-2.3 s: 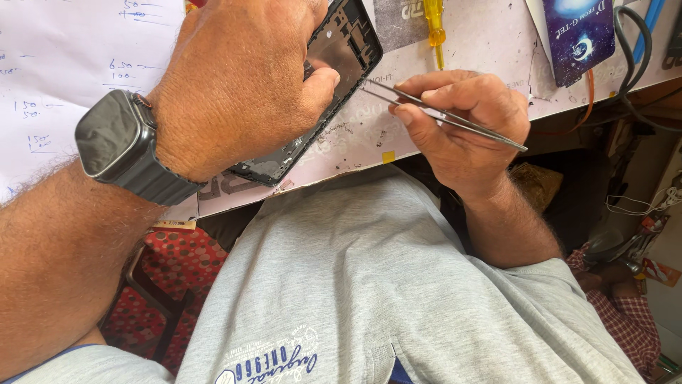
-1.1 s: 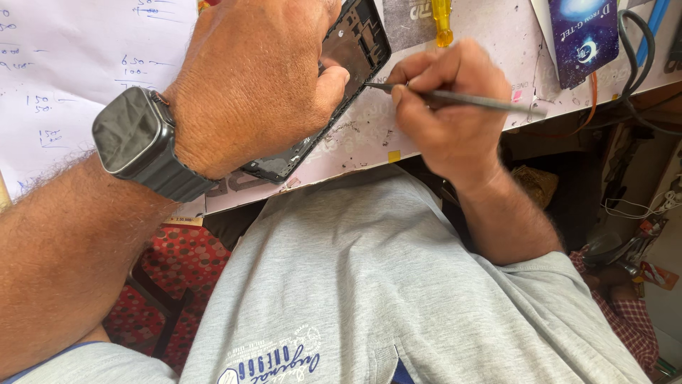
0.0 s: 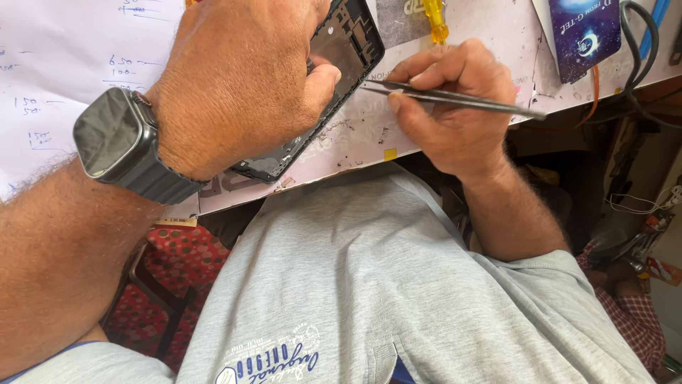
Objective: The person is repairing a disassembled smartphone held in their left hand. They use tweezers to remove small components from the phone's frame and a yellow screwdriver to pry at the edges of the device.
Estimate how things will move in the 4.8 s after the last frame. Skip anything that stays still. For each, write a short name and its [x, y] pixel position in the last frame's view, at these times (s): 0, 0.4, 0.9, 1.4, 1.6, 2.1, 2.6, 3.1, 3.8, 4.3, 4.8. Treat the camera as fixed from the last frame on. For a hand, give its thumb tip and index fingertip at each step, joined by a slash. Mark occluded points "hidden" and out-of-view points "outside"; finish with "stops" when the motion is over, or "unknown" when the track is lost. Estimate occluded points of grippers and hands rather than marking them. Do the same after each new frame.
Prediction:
metal tweezers: [455, 99] [450, 97] [458, 100] [438, 140] [437, 126] [439, 115] [442, 105] [443, 114] [457, 115] [433, 120] [443, 121]
right hand: [395, 88]/[427, 82] [389, 91]/[416, 91] [400, 85]/[429, 80] [389, 88]/[409, 101] [385, 95]/[412, 100] [388, 87]/[413, 93] [391, 81]/[418, 89] [391, 85]/[418, 90] [394, 86]/[419, 92] [380, 98]/[406, 102] [382, 95]/[408, 104]

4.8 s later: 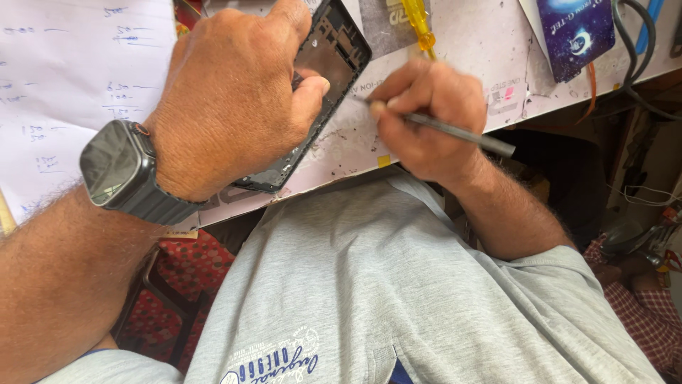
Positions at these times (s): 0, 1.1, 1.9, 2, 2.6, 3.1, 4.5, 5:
metal tweezers: [435, 124] [440, 106] [448, 104] [446, 105] [430, 120] [443, 111] [531, 55] [565, 27]
black smartphone frame: [309, 89] [307, 89] [307, 89] [309, 89] [309, 88] [306, 87] [301, 98] [301, 100]
right hand: [373, 100]/[398, 108] [384, 84]/[410, 90] [391, 85]/[417, 88] [388, 88]/[416, 86] [380, 92]/[407, 100] [386, 105]/[412, 107] [491, 49]/[479, 41] [527, 18]/[501, 14]

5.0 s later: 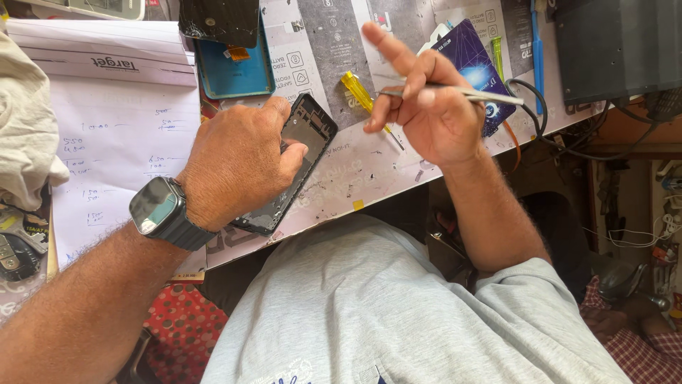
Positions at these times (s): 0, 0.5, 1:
metal tweezers: [452, 94] [473, 118] [443, 92]
yellow screwdriver: [368, 105] [368, 105] [423, 91]
right hand: [427, 91]/[411, 90] [397, 113]/[400, 99] [426, 105]/[435, 88]

